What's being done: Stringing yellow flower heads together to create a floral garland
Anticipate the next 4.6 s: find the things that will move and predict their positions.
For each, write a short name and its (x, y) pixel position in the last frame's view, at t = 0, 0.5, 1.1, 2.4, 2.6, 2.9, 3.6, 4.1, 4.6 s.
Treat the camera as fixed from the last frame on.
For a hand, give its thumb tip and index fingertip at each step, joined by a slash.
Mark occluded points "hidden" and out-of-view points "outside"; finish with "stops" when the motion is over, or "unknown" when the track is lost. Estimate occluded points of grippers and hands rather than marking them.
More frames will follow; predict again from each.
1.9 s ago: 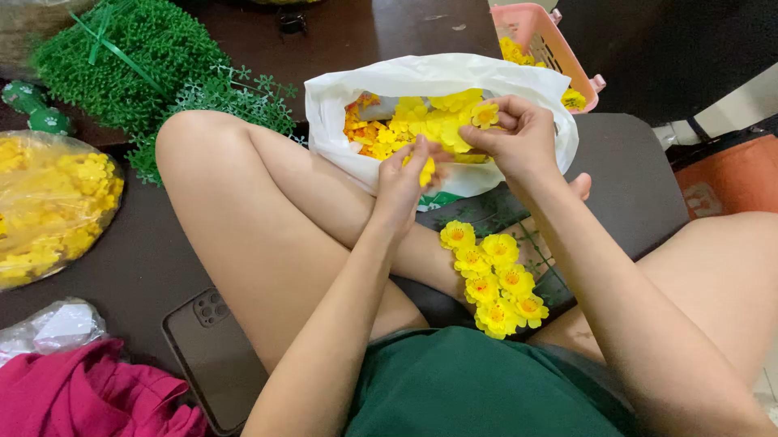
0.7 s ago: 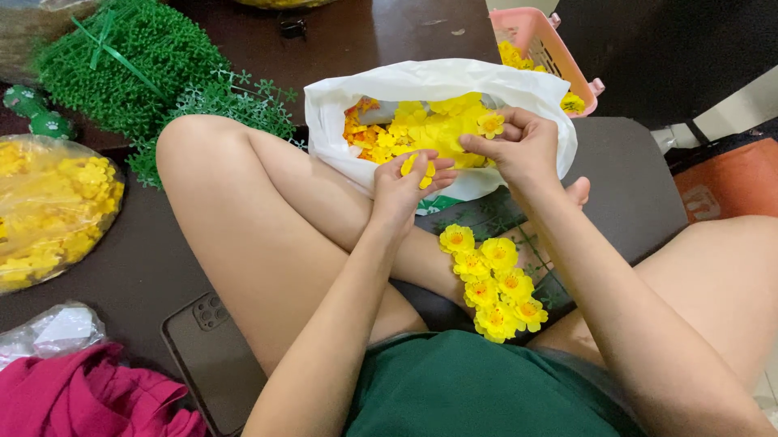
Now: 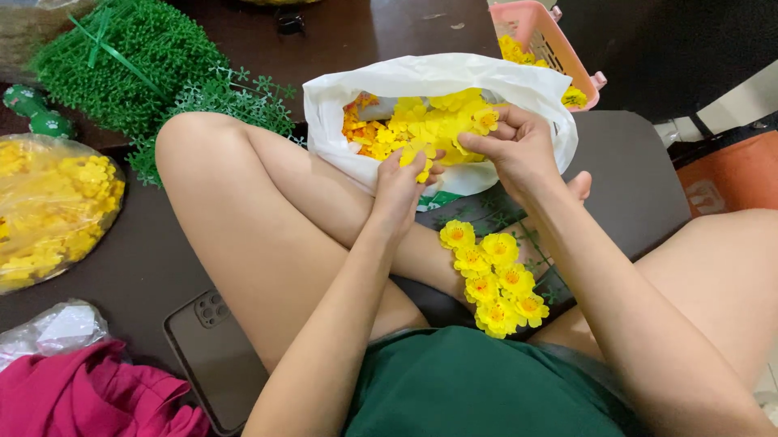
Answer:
small yellow flower head with orange centre: (485, 120) (473, 133) (467, 131) (460, 137) (459, 140) (479, 121) (477, 102) (456, 135) (470, 126)
stack of yellow fabric petals: (416, 161) (422, 168) (422, 167) (424, 166) (431, 170) (433, 172) (427, 166) (421, 165) (418, 167)
left hand: (422, 149)/(427, 145) (444, 154)/(437, 147) (446, 161)/(439, 153) (440, 149)/(444, 150) (432, 145)/(445, 150) (441, 155)/(449, 154) (438, 157)/(445, 152) (450, 167)/(443, 165) (449, 154)/(443, 160)
right hand: (458, 138)/(474, 116) (450, 151)/(467, 133) (439, 151)/(456, 126) (433, 166)/(448, 135) (439, 161)/(451, 137) (456, 137)/(467, 116) (449, 129)/(473, 91) (445, 155)/(450, 134) (457, 140)/(471, 124)

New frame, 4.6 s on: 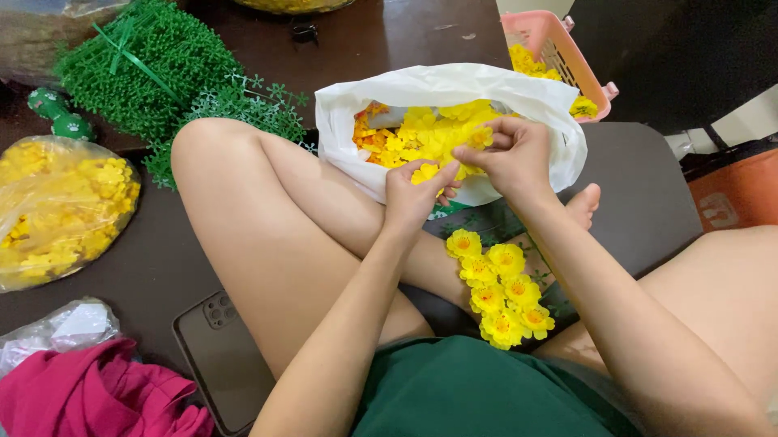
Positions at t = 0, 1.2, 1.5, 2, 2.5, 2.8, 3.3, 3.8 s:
small yellow flower head with orange centre: (479, 137) (482, 137) (503, 118) (501, 109) (471, 151) (474, 144) (480, 142) (481, 141)
stack of yellow fabric petals: (427, 176) (437, 177) (436, 173) (437, 173) (431, 175) (437, 176) (442, 176) (432, 170)
left hand: (457, 164)/(451, 169) (434, 152)/(453, 161) (436, 154)/(451, 157) (443, 162)/(452, 162) (453, 154)/(453, 168) (448, 151)/(457, 169) (455, 161)/(462, 171) (451, 161)/(451, 164)
right hand: (466, 150)/(480, 134) (457, 159)/(470, 134) (470, 141)/(495, 112) (468, 135)/(497, 103) (444, 181)/(456, 147) (448, 166)/(462, 139) (456, 156)/(468, 135) (457, 160)/(472, 140)

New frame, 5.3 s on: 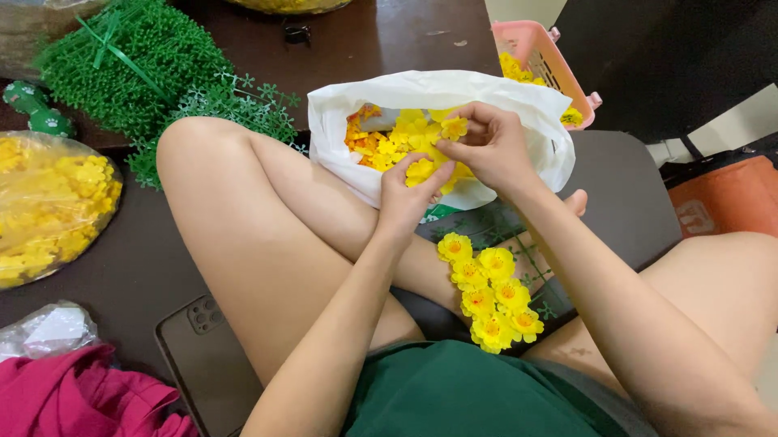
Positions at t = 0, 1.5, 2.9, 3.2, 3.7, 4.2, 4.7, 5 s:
small yellow flower head with orange centre: (453, 127) (451, 148) (444, 146) (458, 140) (484, 123) (449, 152) (486, 122) (480, 114)
left hand: (448, 166)/(434, 161) (444, 167)/(437, 164) (439, 164)/(434, 167) (417, 145)/(438, 164) (427, 154)/(431, 161) (428, 151)/(444, 174) (415, 157)/(431, 156) (420, 158)/(429, 160)
right hand: (438, 145)/(444, 123) (429, 174)/(438, 140) (433, 182)/(444, 148) (441, 160)/(454, 138) (460, 143)/(478, 121) (433, 175)/(443, 153) (460, 142)/(479, 119) (449, 139)/(474, 105)

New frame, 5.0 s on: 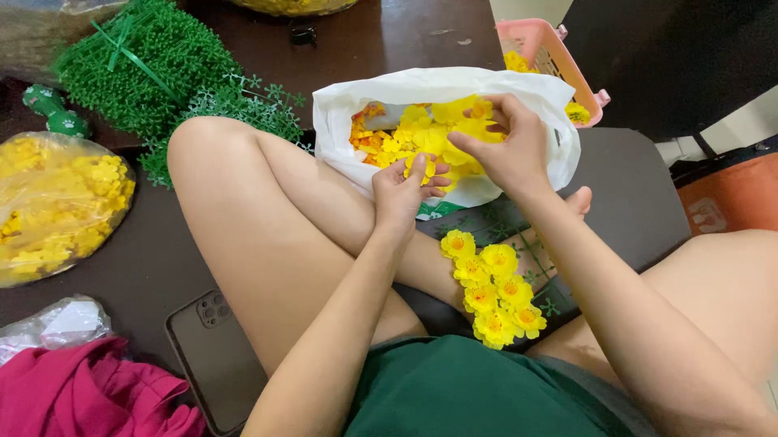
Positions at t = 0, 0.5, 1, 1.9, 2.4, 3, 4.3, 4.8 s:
small yellow flower head with orange centre: (481, 110) (446, 138) (471, 126) (473, 124) (450, 142) (491, 105) (462, 141) (468, 139)
stack of yellow fabric petals: (419, 169) (417, 172) (402, 164) (417, 166) (417, 172) (424, 167) (416, 170) (414, 171)
left hand: (422, 155)/(432, 157) (417, 142)/(433, 166) (404, 150)/(413, 151) (418, 155)/(427, 153) (430, 154)/(429, 163) (422, 149)/(429, 159) (436, 159)/(425, 154) (437, 160)/(424, 158)
right hand: (450, 135)/(475, 102) (429, 170)/(437, 136) (451, 147)/(464, 124) (449, 143)/(465, 122) (429, 173)/(439, 139) (472, 120)/(484, 95) (438, 167)/(452, 138) (443, 160)/(456, 136)

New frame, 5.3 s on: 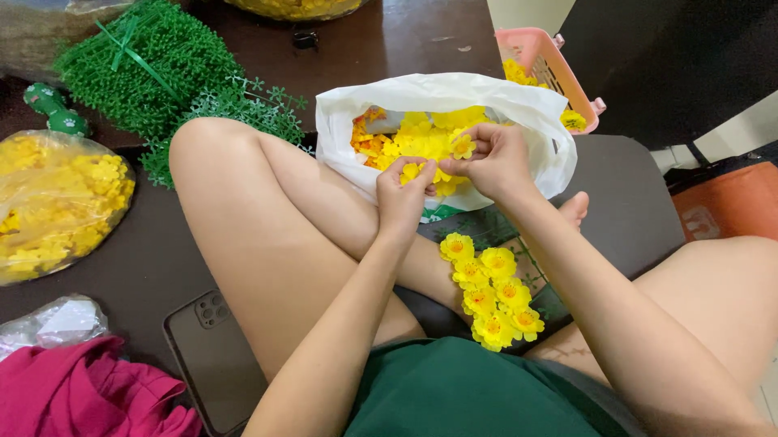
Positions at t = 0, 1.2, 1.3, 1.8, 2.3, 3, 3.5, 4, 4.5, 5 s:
small yellow flower head with orange centre: (462, 147) (459, 142) (457, 145) (461, 142) (459, 133) (475, 128) (491, 112) (453, 137) (445, 149) (452, 135)
stack of yellow fabric petals: (412, 174) (410, 176) (411, 177) (414, 177) (414, 180) (403, 174) (398, 168) (416, 165) (421, 173) (433, 176)
left hand: (432, 162)/(428, 163) (437, 160)/(424, 166) (437, 163)/(426, 168) (440, 164)/(429, 163) (413, 144)/(430, 160) (423, 152)/(417, 156) (398, 153)/(385, 151) (422, 156)/(415, 153) (411, 151)/(431, 171) (430, 154)/(438, 180)
right hand: (444, 164)/(453, 144) (431, 170)/(447, 136) (437, 169)/(449, 141) (448, 157)/(456, 138) (447, 147)/(453, 133) (458, 141)/(470, 122) (458, 134)/(486, 107) (431, 160)/(441, 130) (424, 174)/(432, 144) (441, 154)/(449, 136)

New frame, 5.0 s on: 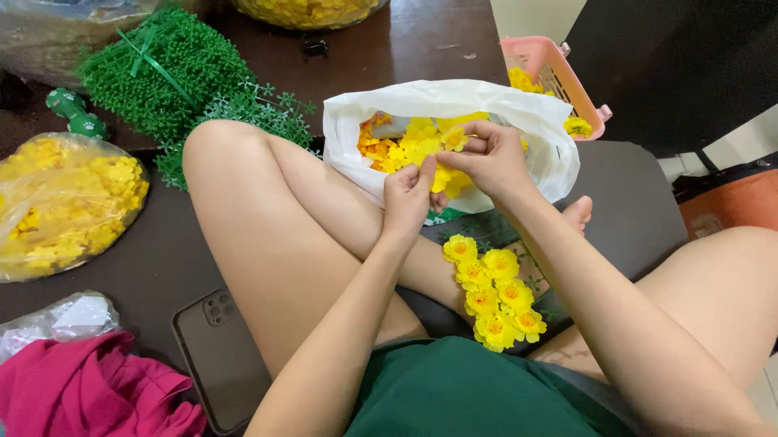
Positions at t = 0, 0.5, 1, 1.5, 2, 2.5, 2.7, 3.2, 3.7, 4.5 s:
small yellow flower head with orange centre: (455, 138) (485, 122) (477, 134) (451, 150) (450, 147) (476, 136) (477, 137) (474, 136) (486, 128) (459, 133)
left hand: (432, 157)/(440, 183) (431, 161)/(429, 163) (428, 156)/(431, 162) (418, 160)/(430, 167) (424, 158)/(435, 186) (446, 161)/(439, 164) (439, 162)/(437, 163) (438, 161)/(435, 155) (411, 156)/(404, 153) (420, 155)/(428, 177)
right hand: (443, 157)/(451, 140) (453, 133)/(474, 117) (462, 150)/(473, 134) (432, 169)/(443, 143) (438, 170)/(443, 145) (454, 149)/(469, 134) (444, 153)/(465, 136) (449, 154)/(465, 137) (465, 143)/(481, 128) (430, 154)/(446, 130)

